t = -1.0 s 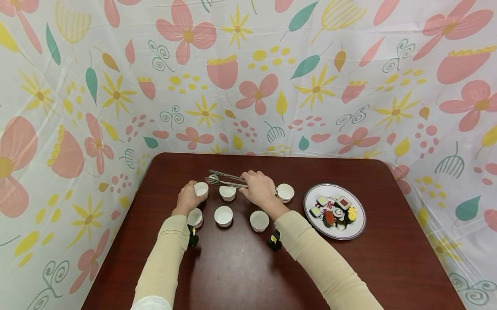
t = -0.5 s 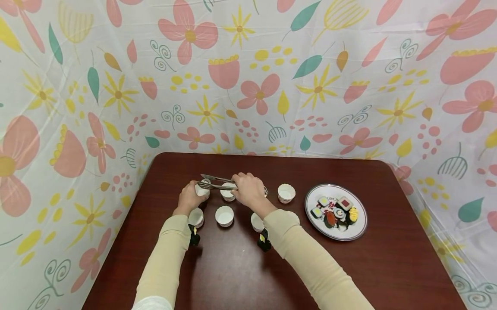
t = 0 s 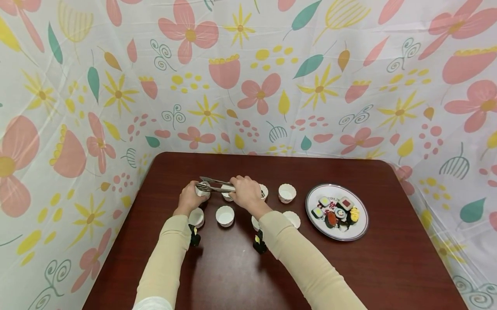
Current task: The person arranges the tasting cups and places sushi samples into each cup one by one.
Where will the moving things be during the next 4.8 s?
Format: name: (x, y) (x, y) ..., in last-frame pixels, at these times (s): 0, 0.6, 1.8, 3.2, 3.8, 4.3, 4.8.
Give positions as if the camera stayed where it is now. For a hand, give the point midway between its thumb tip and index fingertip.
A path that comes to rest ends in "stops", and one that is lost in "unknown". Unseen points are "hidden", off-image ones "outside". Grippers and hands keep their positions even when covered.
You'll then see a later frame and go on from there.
metal tongs: (223, 185) (224, 185) (243, 179) (298, 186) (326, 193) (343, 202) (348, 208)
right hand: (238, 189) (240, 188) (259, 181) (317, 191) (344, 200) (363, 211) (369, 217)

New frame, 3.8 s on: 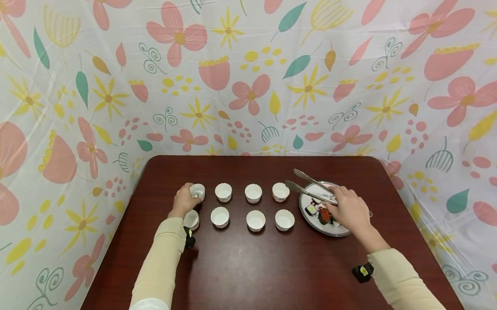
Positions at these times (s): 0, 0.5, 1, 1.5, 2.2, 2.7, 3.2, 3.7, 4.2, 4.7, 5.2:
metal tongs: (318, 190) (334, 199) (340, 204) (339, 205) (340, 206) (343, 206) stops
left hand: (205, 192) (205, 191) (205, 192) (205, 191) (205, 191) (204, 189) (208, 184) (220, 183) (231, 184) (235, 188) (235, 189)
right hand: (336, 196) (354, 207) (359, 212) (358, 214) (359, 214) stops

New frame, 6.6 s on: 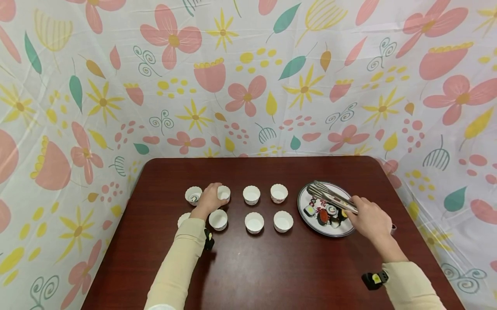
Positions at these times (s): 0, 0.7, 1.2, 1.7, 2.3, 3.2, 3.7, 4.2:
metal tongs: (337, 198) (316, 188) (297, 184) (278, 183) (258, 187) (243, 191) (242, 191) (246, 190)
white sushi roll with green center: (314, 189) (294, 180) (274, 177) (257, 177) (239, 182) (224, 190) (223, 190) (222, 196)
right hand: (357, 207) (336, 197) (315, 191) (297, 189) (277, 191) (262, 195) (261, 194) (265, 194)

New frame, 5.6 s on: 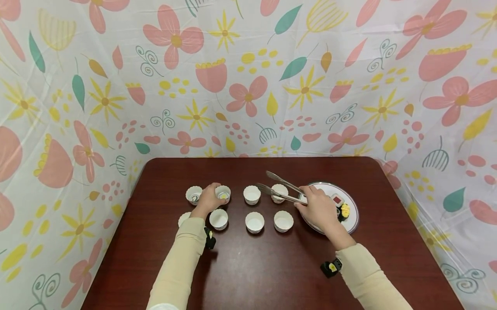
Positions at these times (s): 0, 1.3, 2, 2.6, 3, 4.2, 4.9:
metal tongs: (288, 189) (329, 212) (333, 212) (334, 207) (334, 207) (335, 206) (339, 205)
black sushi roll with green center: (310, 211) (310, 211) (311, 208) (312, 204) (312, 202) (314, 200) (315, 198)
left hand: (231, 192) (232, 192) (231, 192) (231, 192) (232, 192) (234, 189) (248, 183)
right hand: (305, 196) (350, 219) (353, 219) (353, 214) (354, 214) (355, 213) (358, 211)

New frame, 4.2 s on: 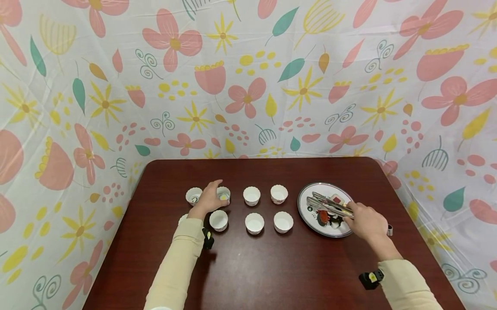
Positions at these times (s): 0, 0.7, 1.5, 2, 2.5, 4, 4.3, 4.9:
metal tongs: (335, 207) (338, 205) (339, 205) (338, 206) (338, 206) (317, 193) (307, 191) (291, 191)
black sushi roll with green center: (313, 201) (315, 198) (315, 198) (315, 199) (314, 199) (295, 187) (285, 185) (270, 186)
left hand: (234, 190) (248, 184) (261, 191) stops
right hand: (355, 213) (358, 211) (358, 213) (358, 214) (358, 214) (335, 201) (326, 199) (310, 196)

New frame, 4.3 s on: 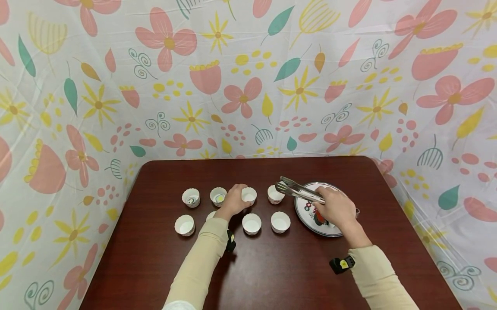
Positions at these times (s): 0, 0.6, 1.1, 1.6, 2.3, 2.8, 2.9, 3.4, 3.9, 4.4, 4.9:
metal tongs: (304, 191) (288, 191) (276, 192) (270, 193) (269, 194) (274, 193) (276, 194) (287, 195) (308, 201) (327, 210) (340, 221)
black sushi roll with green center: (282, 185) (267, 186) (255, 189) (250, 191) (249, 192) stops
right hand: (323, 199) (306, 196) (294, 198) (288, 198) (288, 199) (293, 199) (295, 200) (306, 202) (326, 208) (346, 219) (357, 231)

